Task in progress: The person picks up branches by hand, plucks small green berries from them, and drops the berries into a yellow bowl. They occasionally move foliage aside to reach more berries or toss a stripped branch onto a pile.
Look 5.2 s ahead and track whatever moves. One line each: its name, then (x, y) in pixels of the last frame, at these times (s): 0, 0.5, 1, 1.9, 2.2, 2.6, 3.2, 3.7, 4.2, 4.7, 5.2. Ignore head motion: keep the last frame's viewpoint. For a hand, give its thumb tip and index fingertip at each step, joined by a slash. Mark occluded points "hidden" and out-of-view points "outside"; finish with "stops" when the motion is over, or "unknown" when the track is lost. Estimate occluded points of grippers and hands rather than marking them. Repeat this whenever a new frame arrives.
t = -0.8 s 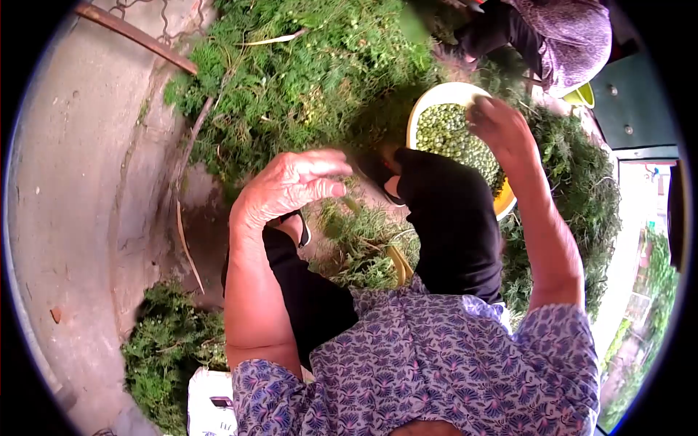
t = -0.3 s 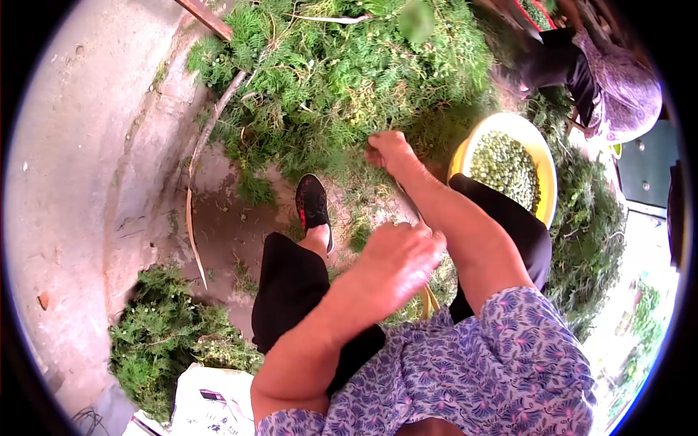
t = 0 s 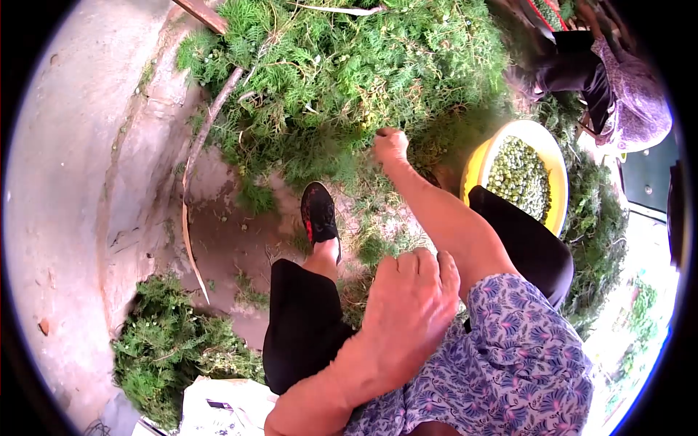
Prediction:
small cypress sprig with green berries: hidden hidden hidden hidden hidden hidden (364, 137) (330, 96) (292, 115) (406, 108) (420, 93)
leafy cypress branch with brown stem: hidden hidden (376, 92) (394, 82) (403, 88) (402, 82) (390, 89) (390, 89) (390, 89) (390, 89) hidden
left hand: (435, 287)/(441, 259) (433, 277)/(435, 251) (451, 264)/(454, 233) (431, 261)/(437, 229) (446, 251)/(450, 221) (436, 257)/(440, 223) (437, 254)/(438, 220) (388, 186)/(368, 183) (297, 130)/(287, 121) (439, 151)/(407, 127) (432, 133)/(435, 140)
right hand: (376, 137)/(373, 132) (363, 134)/(367, 118) (394, 99)/(388, 88) (420, 70)/(423, 71) (437, 69)/(436, 74) (386, 89)/(385, 93) (396, 141)/(399, 130) (370, 135)/(374, 135) (377, 275)/(395, 258) (487, 162)/(472, 137) (535, 133)/(516, 102)

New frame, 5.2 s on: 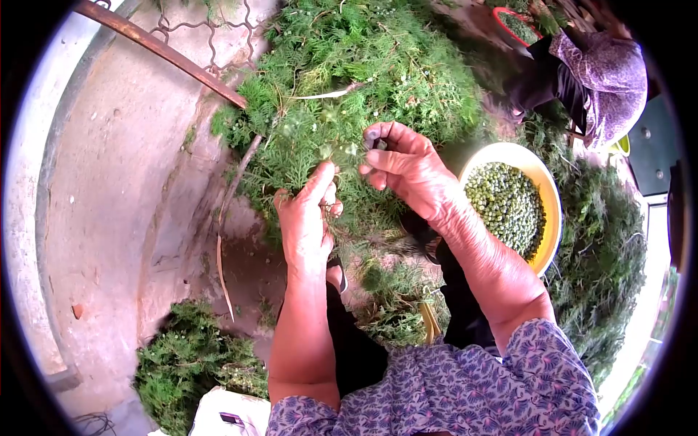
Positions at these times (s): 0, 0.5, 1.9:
small cypress sprig with green berries: (313, 149) (330, 149) (336, 157)
left hand: (322, 167)/(328, 171) (347, 171)/(349, 170) (348, 183)/(348, 191)
right hand: (369, 149)/(370, 135) (389, 125)/(386, 119) (372, 142)/(369, 156)

